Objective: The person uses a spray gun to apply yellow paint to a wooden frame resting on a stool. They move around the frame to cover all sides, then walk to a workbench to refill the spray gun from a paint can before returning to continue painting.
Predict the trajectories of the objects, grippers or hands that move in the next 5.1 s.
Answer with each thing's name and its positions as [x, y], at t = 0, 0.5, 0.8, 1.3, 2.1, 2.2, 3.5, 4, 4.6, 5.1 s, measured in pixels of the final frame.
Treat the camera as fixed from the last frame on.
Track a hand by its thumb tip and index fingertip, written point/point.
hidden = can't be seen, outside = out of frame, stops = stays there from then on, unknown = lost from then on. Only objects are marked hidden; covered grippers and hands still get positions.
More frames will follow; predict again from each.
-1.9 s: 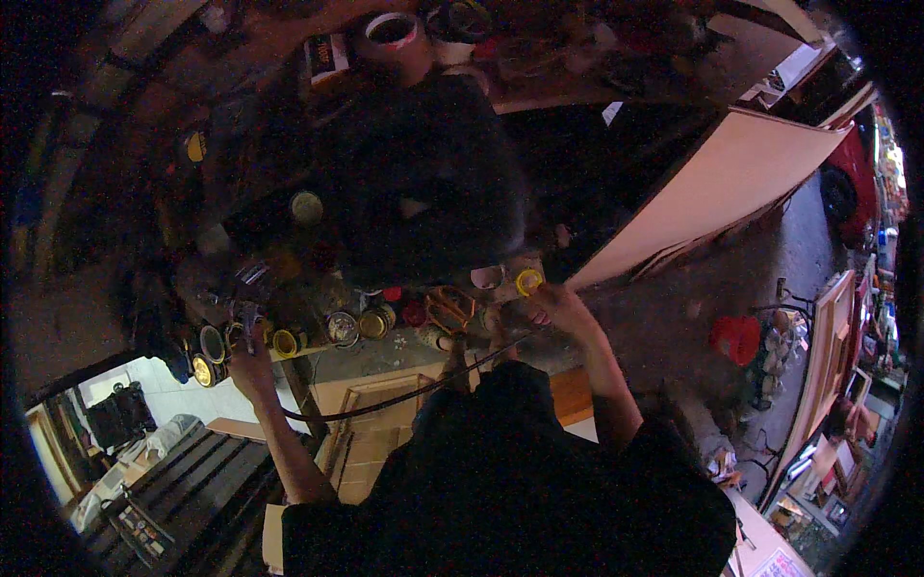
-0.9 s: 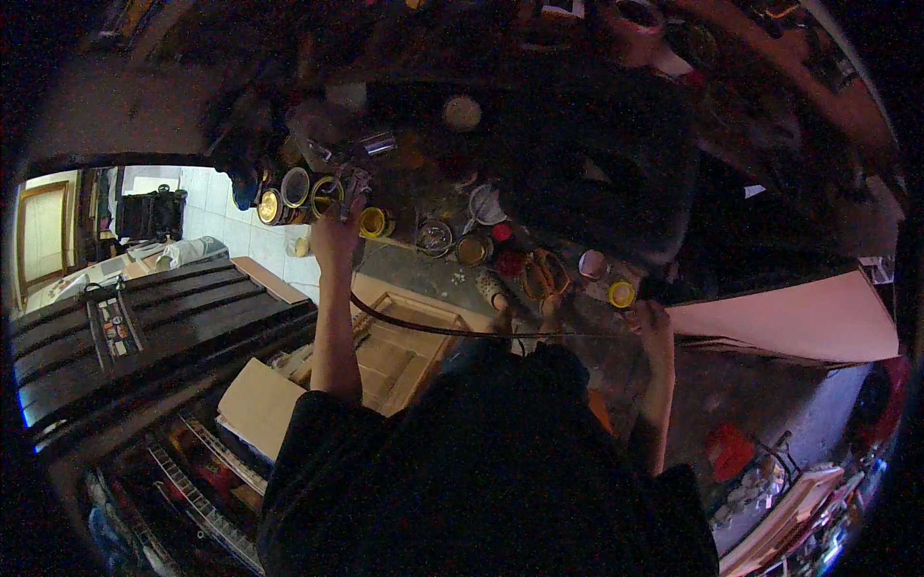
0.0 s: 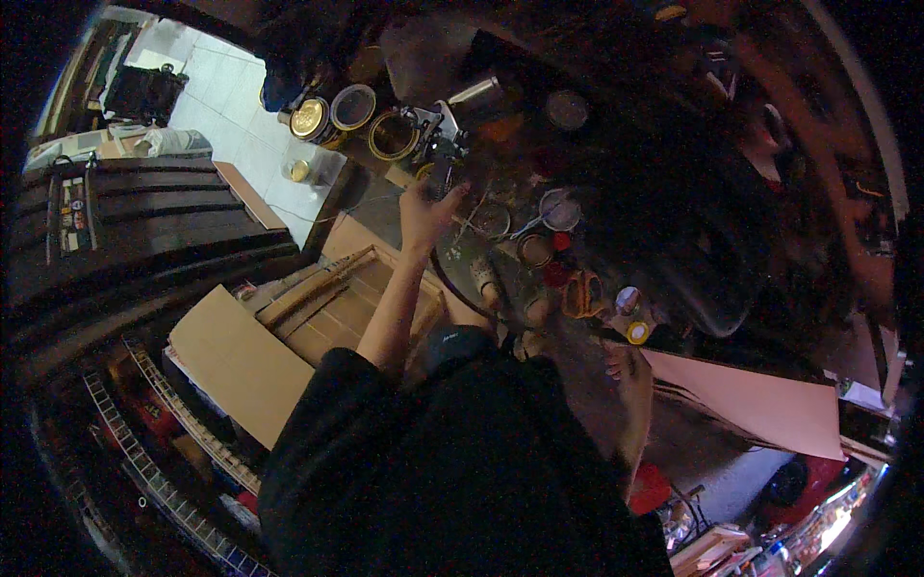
metal spray gun with cup: [449, 127] [422, 172] [462, 211] [449, 221] [450, 233] [450, 234] [461, 259] [391, 217] [348, 198] [346, 199]
paint can with gold lid: [310, 120] [310, 120] [310, 120] [314, 122] [315, 52] [322, 46] [356, 39] stops
open green and yellow paint can: [352, 107] [352, 107] [352, 107] [352, 107] [352, 107] [352, 107] [378, 115] [281, 135] [222, 119] [215, 112]
left hand: [461, 182]/[450, 184] [449, 257]/[452, 243] [461, 292]/[461, 261] [349, 142]/[308, 125] [341, 88]/[312, 51] [350, 78]/[319, 40] [392, 143]/[369, 104] [297, 179]/[272, 119] [259, 151]/[216, 98] [250, 139]/[217, 96]
right hand: [619, 356]/[618, 348] [472, 296]/[498, 232] [416, 266]/[425, 235] [414, 243]/[419, 238] [414, 251]/[420, 242] [414, 254]/[420, 245] [427, 280]/[436, 270] [373, 241]/[388, 225] [339, 227]/[350, 201] [342, 230]/[353, 197]

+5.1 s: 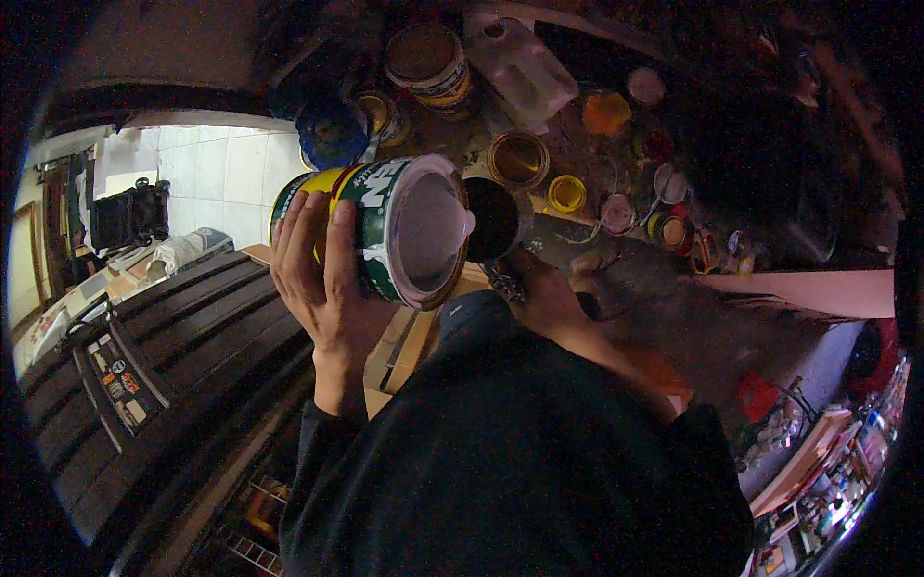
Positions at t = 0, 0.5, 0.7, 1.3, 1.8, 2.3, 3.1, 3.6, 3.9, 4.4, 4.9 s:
metal spray gun with cup: [495, 252] [500, 251] [499, 253] [501, 256] [500, 258] [508, 253] [556, 261] [638, 256] [658, 260] [663, 264] [664, 250]
open green and yellow paint can: [378, 229] [388, 225] [389, 227] [407, 230] [397, 241] [389, 220] [437, 159] stops
translucent plastic jug: [521, 69] [521, 69] [521, 69] [521, 69] [521, 69] [521, 69] [521, 69] [521, 69] [526, 71] [534, 54] [592, 35]
left hand: [403, 238]/[344, 198] [407, 237]/[349, 191] [408, 235]/[352, 193] [444, 268]/[328, 203] [444, 293]/[339, 241] [439, 249]/[411, 227] [456, 196]/[406, 188] [564, 86]/[521, 68] [537, 68]/[486, 58] [516, 63]/[467, 34] [528, 20]/outside
right hand: [507, 287]/[503, 248] [505, 284]/[506, 252] [503, 285]/[505, 252] [501, 291]/[500, 256] [498, 287]/[494, 253] [498, 283]/[499, 260] [537, 298]/[539, 282] [606, 285]/[611, 274] [631, 289]/[633, 279] [638, 298]/[643, 283] [644, 287]/[656, 260]

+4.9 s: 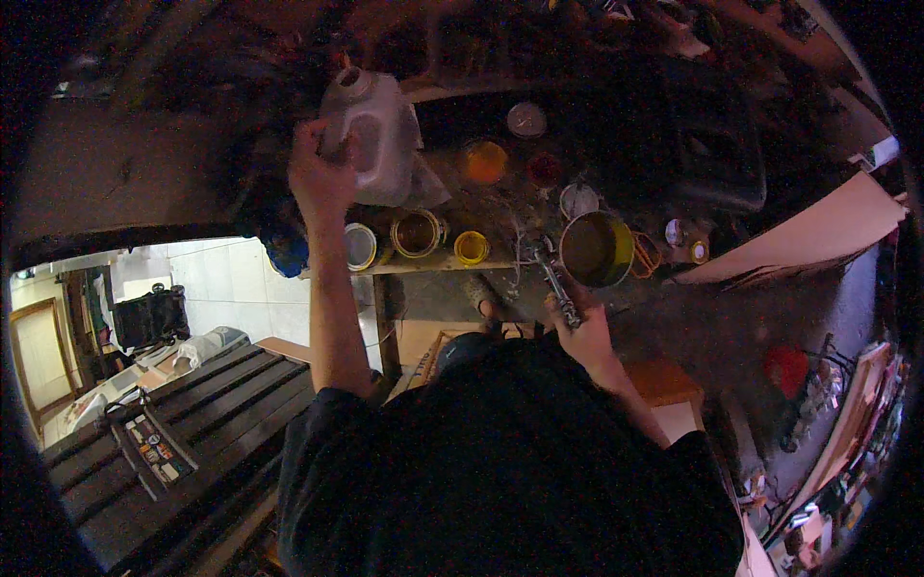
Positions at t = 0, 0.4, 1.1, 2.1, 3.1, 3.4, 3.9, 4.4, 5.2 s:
metal spray gun with cup: [564, 267] [557, 254] [534, 287] [515, 284] [580, 272] [599, 286] [606, 298] [599, 300] [589, 308]
translucent plastic jug: [371, 137] [386, 188] [495, 337] [497, 291] [399, 207] [405, 143] [412, 155] [418, 160] [409, 163]
left hand: [355, 135]/[327, 124] [354, 172]/[342, 138] [426, 357]/[457, 305] [434, 317]/[448, 288] [344, 207]/[301, 172] [381, 136]/[335, 134] [391, 145]/[361, 148] [410, 158]/[373, 158] [393, 175]/[359, 164]
right hand: [554, 307]/[558, 280] [551, 296]/[555, 267] [542, 333]/[546, 295] [521, 335]/[529, 282] [560, 310]/[567, 284] [570, 318]/[575, 301] [576, 331]/[582, 316] [574, 334]/[578, 318] [576, 344]/[586, 324]

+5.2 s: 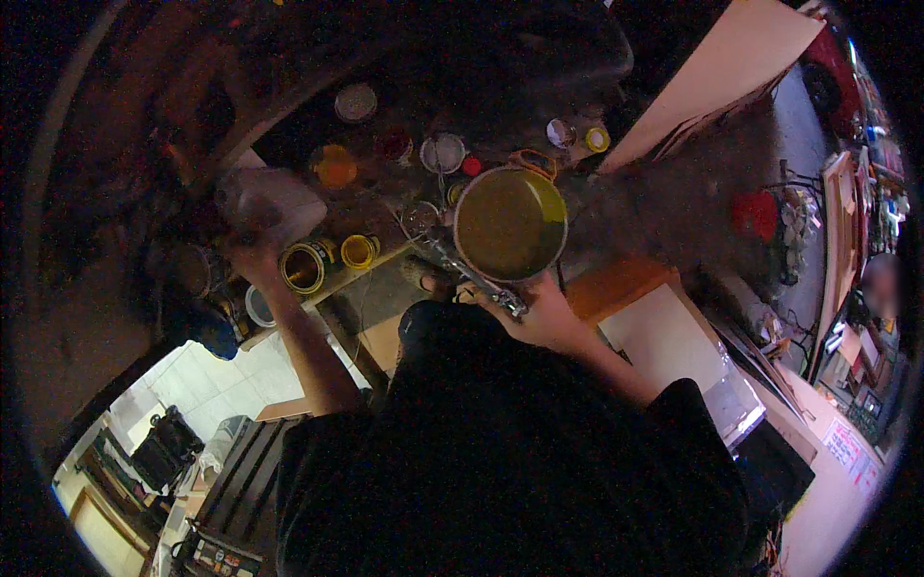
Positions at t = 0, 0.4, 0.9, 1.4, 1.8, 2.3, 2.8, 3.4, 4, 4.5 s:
metal spray gun with cup: [482, 263] [490, 280] [472, 295] [513, 306] [620, 286] [667, 263] [672, 240] [721, 202] [761, 198] [817, 185]
round metal spray cup lid: [560, 133] [560, 133] [560, 133] [560, 133] [560, 133] [536, 135] [546, 140] [701, 114] [852, 171] [870, 205]
left hand: [265, 222]/[233, 230] [239, 231]/[219, 246] [273, 241]/[253, 242] [394, 234]/[376, 220] [551, 193]/[535, 165] [543, 144]/[511, 126] [551, 147]/[524, 130] [695, 127]/[666, 83] [832, 179]/[845, 145] [866, 210]/[875, 199]
right hand: [486, 304]/[487, 280] [485, 320]/[484, 293] [463, 332]/[467, 303] [494, 341]/[498, 313] [607, 333]/[614, 295] [666, 307]/[669, 291] [672, 286]/[676, 262] [713, 232]/[719, 206] [751, 213]/[766, 178] [809, 204]/[819, 186]

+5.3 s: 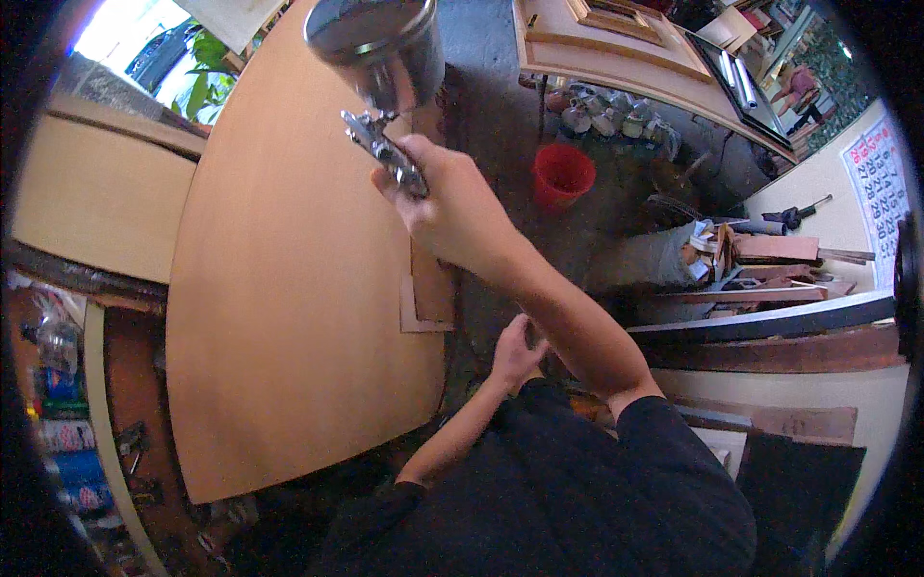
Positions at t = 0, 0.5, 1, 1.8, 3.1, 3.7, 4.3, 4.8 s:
metal spray gun with cup: [380, 123] [549, 41] [537, 23] outside outside outside outside outside
red air hose: [528, 335] [506, 250] [507, 159] [461, 29] outside outside outside outside
round metal spray cup lid: [368, 20] outside outside outside outside outside outside outside
left hand: [529, 326]/[516, 316] [387, 341]/[387, 341] [438, 266]/[434, 271] [409, 84]/[410, 98] outside/[416, 1] outside outside outside
right hand: [383, 179]/[394, 164] [546, 60]/[547, 56] [537, 39]/[540, 36] outside outside outside outside outside

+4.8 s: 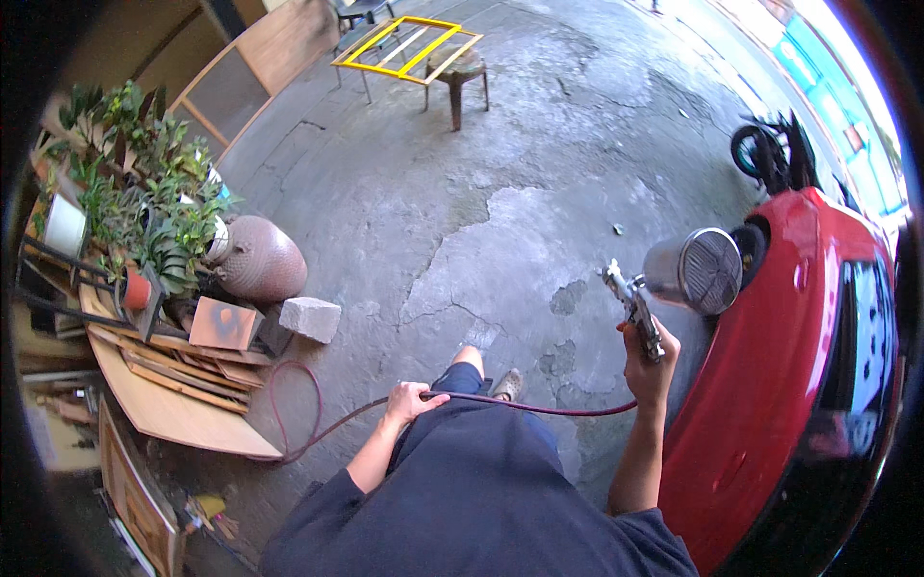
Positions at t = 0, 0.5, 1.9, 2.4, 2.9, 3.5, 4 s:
metal spray gun with cup: [644, 294] [615, 100] [448, 62] [451, 48] [444, 69] [458, 47] [484, 25]
red air hose: [513, 404] [531, 208] [423, 89] [423, 80] [412, 93] [442, 68] [467, 44]
round metal spray cup lid: [712, 271] [642, 73] [461, 45] [461, 28] [458, 54] [465, 34] [494, 13]
left hand: [448, 399]/[422, 399] [466, 228]/[447, 245] [375, 118]/[368, 125] [380, 112]/[371, 119] [358, 116]/[350, 123] [396, 90]/[386, 95] [436, 62]/[427, 67]
right hand: [627, 327]/[635, 318] [604, 117]/[608, 122] [446, 68]/[448, 68] [448, 54]/[452, 57] [439, 74]/[443, 75] [455, 51]/[460, 54] [481, 29]/[484, 32]

